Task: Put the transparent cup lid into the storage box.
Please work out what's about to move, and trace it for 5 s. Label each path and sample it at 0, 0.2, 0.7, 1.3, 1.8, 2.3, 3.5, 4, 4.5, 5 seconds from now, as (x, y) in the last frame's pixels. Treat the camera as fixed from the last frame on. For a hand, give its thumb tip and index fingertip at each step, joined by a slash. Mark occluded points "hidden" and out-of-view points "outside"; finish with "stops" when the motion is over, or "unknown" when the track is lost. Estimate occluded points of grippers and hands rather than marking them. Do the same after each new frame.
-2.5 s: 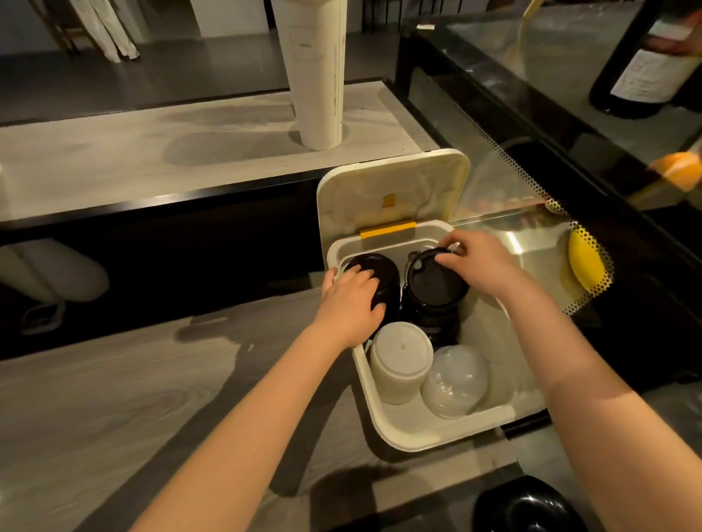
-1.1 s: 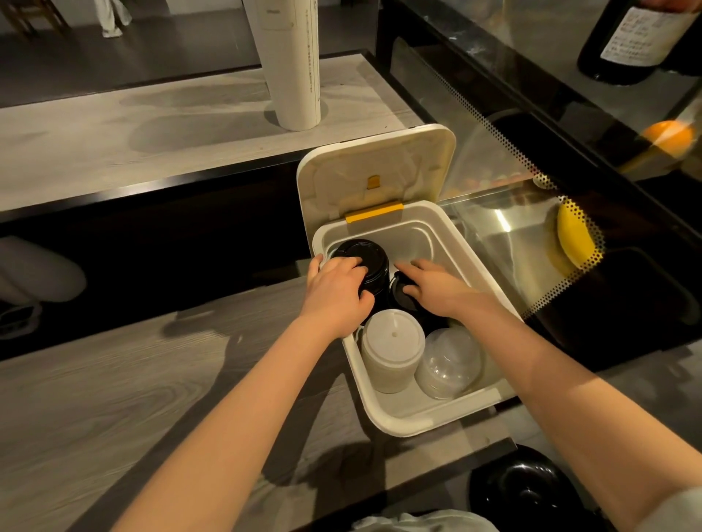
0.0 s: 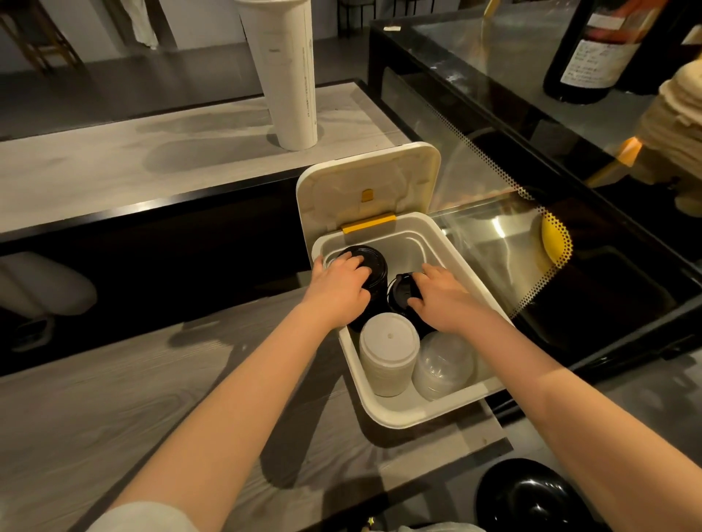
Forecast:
black cup lid with stopper: hidden hidden outside outside outside outside outside outside outside (72, 331)
black cup lid: hidden hidden outside outside outside outside outside outside outside (171, 317)
left hand: (365, 282)/(372, 263) (339, 269)/(341, 247) (111, 348)/(88, 318) outside outside outside outside outside outside (77, 329)/(61, 291)
right hand: (409, 297)/(416, 276) (384, 272)/(389, 239) (174, 320)/(170, 273) outside outside outside outside outside outside (178, 307)/(168, 272)

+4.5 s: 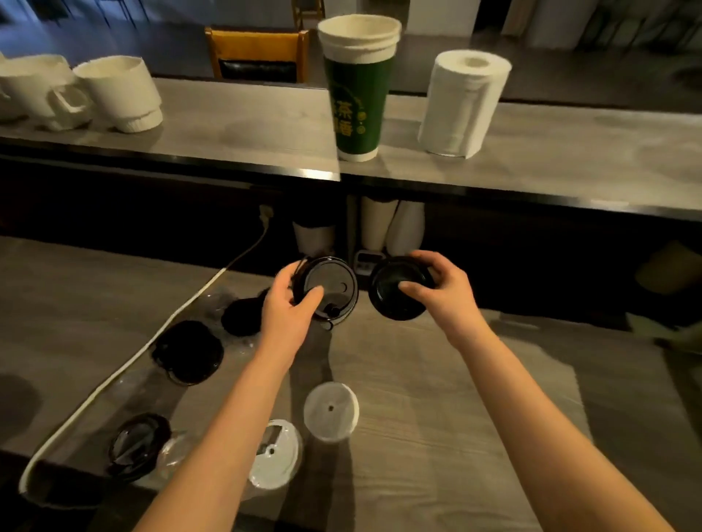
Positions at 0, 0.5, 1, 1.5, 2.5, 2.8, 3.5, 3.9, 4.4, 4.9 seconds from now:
black cup lid with stopper: (327, 289) (612, 316) outside outside outside outside outside outside outside outside
black cup lid: (400, 289) outside outside outside outside stops
left hand: (321, 286)/(306, 261) (583, 311)/(579, 268) outside outside outside outside outside outside outside (655, 359)/(614, 309)
right hand: (399, 285)/(404, 254) outside outside outside outside outside outside outside outside outside

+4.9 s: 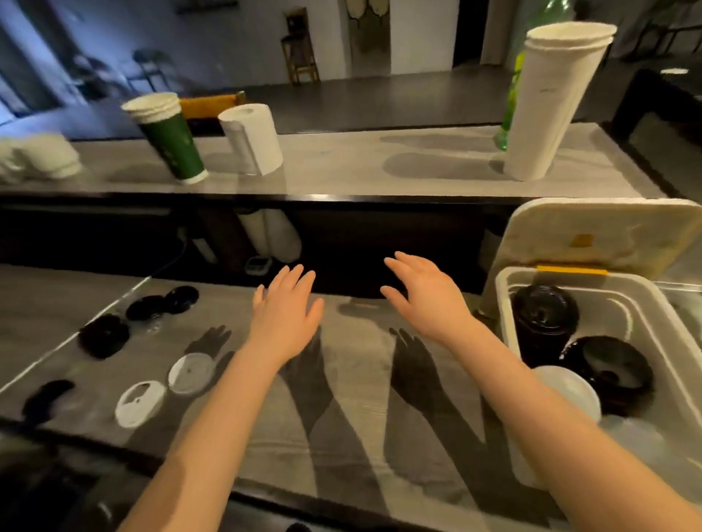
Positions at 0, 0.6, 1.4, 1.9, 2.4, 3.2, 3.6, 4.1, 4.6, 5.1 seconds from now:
black cup lid: (146, 308) (146, 308) (143, 308) (140, 294) (89, 304) (96, 299) (58, 306) (59, 305) (62, 305) (67, 296)
black cup lid: (181, 298) (181, 298) (181, 298) (176, 295) (186, 302) (116, 305) (71, 309) (72, 309) (75, 309) (80, 300)
transparent dome lid: hidden hidden (139, 323) (139, 323) (139, 323) (139, 323) (133, 317) (128, 290) (134, 302) (125, 286)
transparent dome lid: hidden hidden (105, 295) (105, 295) (105, 295) (105, 295) (105, 295) (105, 295) (127, 302) (117, 286)
left hand: (319, 295)/(310, 266) (141, 340)/(132, 321) (129, 306)/(126, 310) (130, 295)/(122, 296) (82, 293)/(76, 295) (84, 293)/(92, 290) (49, 304)/(45, 300) (51, 303)/(47, 299) (56, 304)/(50, 299) (61, 295)/(55, 288)
right hand: (380, 283)/(384, 250) (193, 322)/(202, 301) (145, 309)/(165, 300) (148, 299)/(164, 288) (170, 312)/(178, 281) (92, 319)/(97, 286) (119, 329)/(139, 295) (113, 302)/(131, 279) (126, 316)/(138, 289) (113, 302)/(131, 272)

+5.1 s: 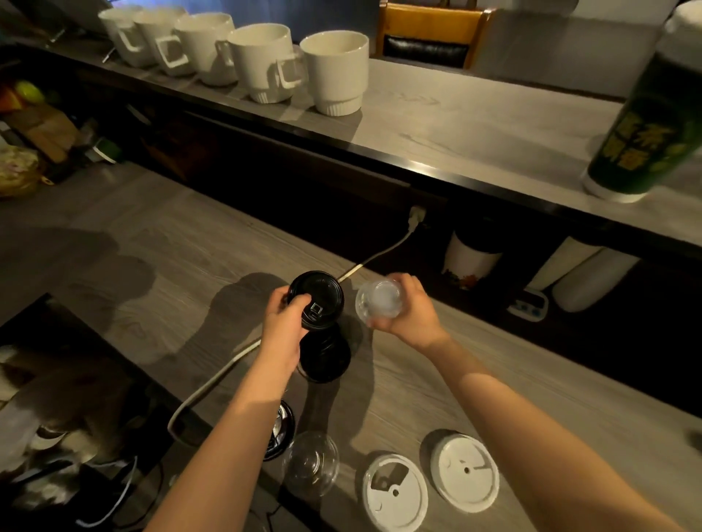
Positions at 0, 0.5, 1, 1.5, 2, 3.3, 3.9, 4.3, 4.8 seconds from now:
black cup lid: (315, 301) (464, 328) outside outside outside outside hidden hidden hidden
black cup lid: (315, 299) (466, 328) outside outside outside outside outside outside outside
transparent dome lid: (381, 302) (574, 363) outside hidden outside hidden hidden hidden hidden
transparent dome lid: (378, 304) (570, 364) outside hidden outside hidden hidden hidden hidden
left hand: (309, 297)/(304, 286) (455, 321)/(448, 301) outside outside outside outside outside outside outside
right hand: (366, 323)/(385, 279) (531, 380)/(584, 337) outside unknown

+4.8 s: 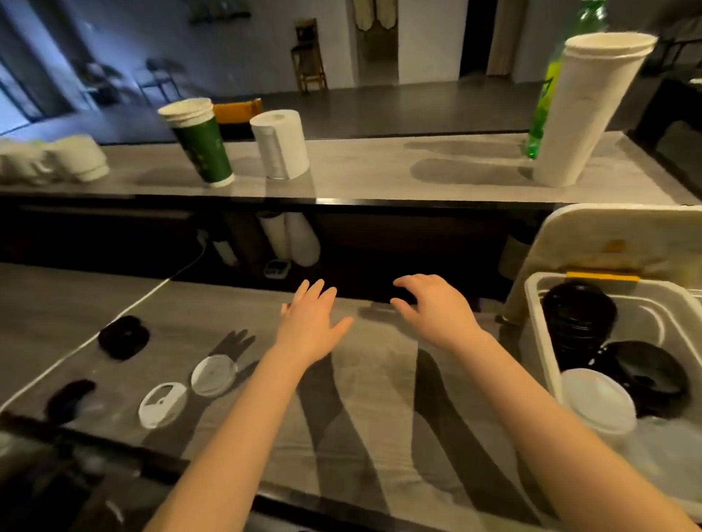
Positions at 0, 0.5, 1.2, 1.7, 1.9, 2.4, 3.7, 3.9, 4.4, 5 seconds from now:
white cup lid: (214, 375) (214, 375) (213, 374) (207, 362) (186, 350) (135, 347) (162, 314) (221, 303) (415, 291) (551, 329)
white cup lid: (162, 405) (162, 405) (168, 405) (171, 408) (174, 364) (135, 350) (165, 317) (225, 306) (415, 295) (546, 335)
transparent dome lid: (101, 408) (101, 408) (101, 408) (101, 408) (101, 408) hidden (195, 321) (251, 312) (493, 304) (675, 427)
left hand: (350, 314)/(334, 282) (196, 373)/(181, 351) (161, 409)/(169, 379) (172, 405)/(172, 387) (165, 354)/(171, 348) (124, 345)/(132, 335) (152, 313)/(154, 302) (214, 301)/(216, 287) (406, 276)/(411, 268) (536, 309)/(532, 300)
right hand: (389, 295)/(391, 274) (245, 349)/(249, 325) (198, 396)/(224, 350) (188, 382)/(220, 341) (166, 372)/(197, 329) (124, 372)/(134, 315) (197, 338)/(224, 307) (259, 327)/(291, 295) (492, 323)/(546, 287) (666, 434)/(701, 407)

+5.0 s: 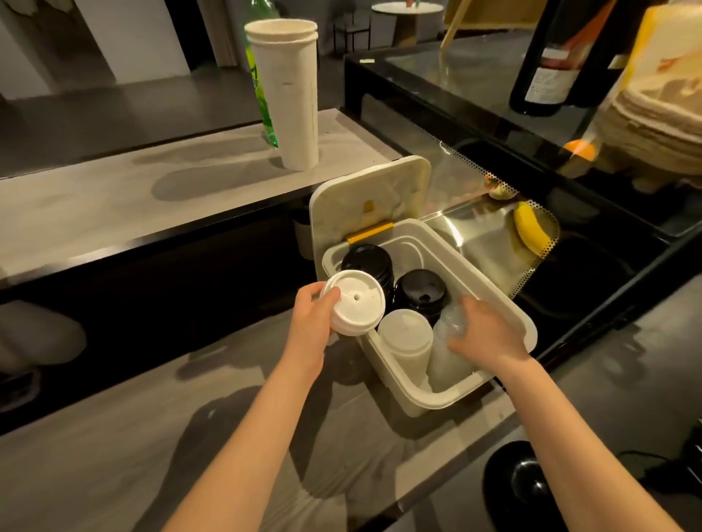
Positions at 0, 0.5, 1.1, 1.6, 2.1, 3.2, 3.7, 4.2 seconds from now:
white cup lid: (354, 301) (372, 291) (406, 309) (403, 327) (391, 330) stops
white cup lid: (354, 306) (371, 296) (405, 315) hidden hidden hidden hidden hidden
transparent dome lid: (452, 329) (458, 327) (456, 350) stops
left hand: (337, 289)/(331, 281) (353, 279)/(349, 273) (364, 298)/(357, 282) (365, 314)/(359, 289) (321, 327)/(309, 295) outside outside outside
right hand: (450, 331)/(458, 300) (440, 317)/(464, 285) (406, 338)/(402, 286) (401, 340)/(397, 312) (359, 321)/(360, 283) outside outside outside

